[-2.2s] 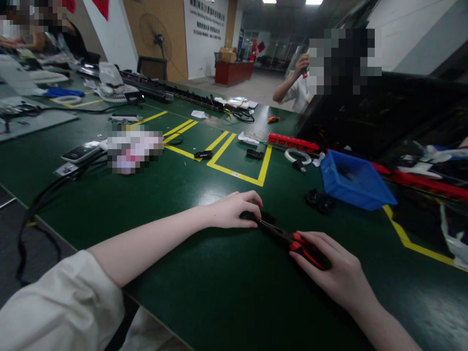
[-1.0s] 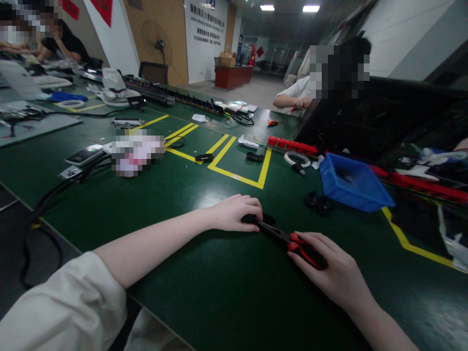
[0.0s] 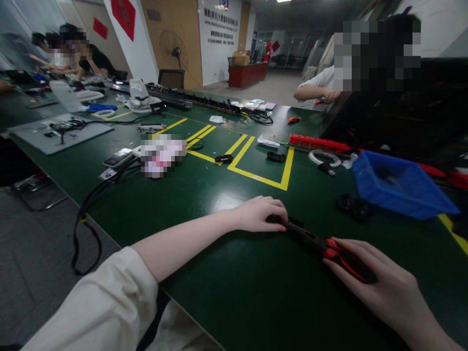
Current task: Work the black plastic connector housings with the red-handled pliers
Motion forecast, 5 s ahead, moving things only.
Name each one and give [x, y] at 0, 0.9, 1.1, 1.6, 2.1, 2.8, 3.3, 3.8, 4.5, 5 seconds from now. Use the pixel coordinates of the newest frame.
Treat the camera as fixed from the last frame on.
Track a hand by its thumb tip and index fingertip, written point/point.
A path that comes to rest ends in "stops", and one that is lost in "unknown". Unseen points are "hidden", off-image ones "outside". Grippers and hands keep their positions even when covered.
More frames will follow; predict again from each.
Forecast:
red-handled needle-nose pliers: [326, 248] [324, 248] [326, 249] [323, 249] [334, 248] [345, 246] [355, 242] [347, 238] [338, 234] [338, 233]
black plastic connector housing: [284, 221] [283, 221] [284, 221] [284, 221] [284, 223] [286, 226] [286, 227] [286, 227] [287, 229] [288, 234]
left hand: [285, 230]/[286, 226] [284, 233]/[293, 214] [285, 232]/[294, 217] [286, 233]/[293, 218] [287, 234]/[293, 219] [286, 233]/[294, 220] [286, 233]/[293, 220] [287, 239]/[291, 222] [288, 246]/[293, 223] [291, 248]/[298, 228]
right hand: [331, 265]/[330, 240] [327, 264]/[326, 240] [329, 264]/[328, 242] [325, 264]/[324, 242] [337, 263]/[337, 241] [352, 261]/[351, 234] [356, 255]/[360, 225] [350, 249]/[354, 228] [340, 249]/[345, 224] [342, 248]/[351, 230]

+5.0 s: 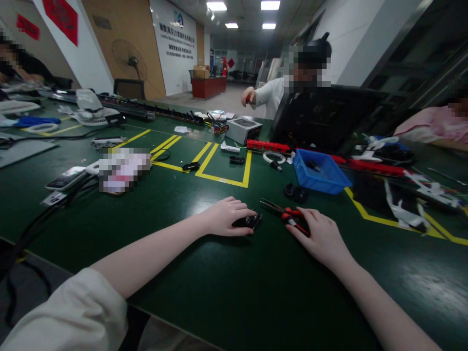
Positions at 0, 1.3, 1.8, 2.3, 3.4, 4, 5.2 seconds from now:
red-handled needle-nose pliers: [286, 214] [289, 219] [282, 224] [281, 224] [279, 225] [284, 218] [260, 233]
left hand: [252, 232]/[256, 215] [252, 223]/[256, 213] [252, 224]/[252, 217] [251, 225]/[256, 212] [251, 226]/[257, 210] [250, 224]/[255, 210] [277, 243]/[279, 245]
right hand: [288, 224]/[295, 209] [292, 231]/[298, 215] [287, 235]/[290, 219] [286, 236]/[289, 220] [283, 236]/[287, 219] [287, 230]/[295, 212] [268, 241]/[271, 218]

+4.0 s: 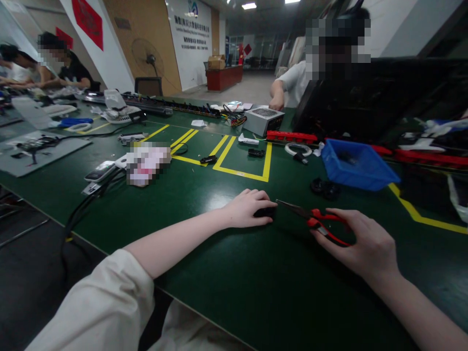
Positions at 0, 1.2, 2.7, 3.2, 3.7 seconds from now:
red-handled needle-nose pliers: [314, 217] [286, 232] [307, 224] [321, 224] [314, 228]
left hand: [272, 222]/[278, 207] [308, 244]/[309, 247] unknown
right hand: [316, 230]/[328, 211] [294, 241]/[300, 216] [314, 241]/[321, 213] [327, 237]/[330, 211] [323, 240]/[323, 218]

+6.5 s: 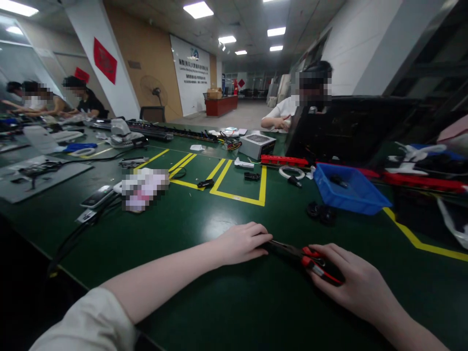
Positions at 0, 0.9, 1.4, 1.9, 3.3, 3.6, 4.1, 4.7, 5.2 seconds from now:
red-handled needle-nose pliers: [305, 256] [304, 254] [302, 252] [304, 250] [302, 255] [301, 256] [308, 247] [307, 259] [306, 261]
black plastic connector housing: [268, 246] [264, 242] [266, 243] [269, 242] [262, 242] [259, 244] [259, 246] [259, 253] [259, 258]
left hand: [265, 254]/[272, 240] [265, 248]/[270, 237] [264, 248]/[272, 238] [266, 247]/[274, 238] [267, 253]/[270, 235] [267, 256]/[270, 239] [269, 259]/[274, 241] [269, 269]/[275, 249] [268, 278]/[277, 253]
right hand: [312, 270]/[307, 247] [311, 268]/[308, 248] [309, 265]/[309, 244] [308, 262]/[309, 239] [308, 269]/[306, 250] [309, 270]/[306, 249] [310, 260]/[308, 236] [317, 265]/[306, 247] [315, 265]/[307, 253]

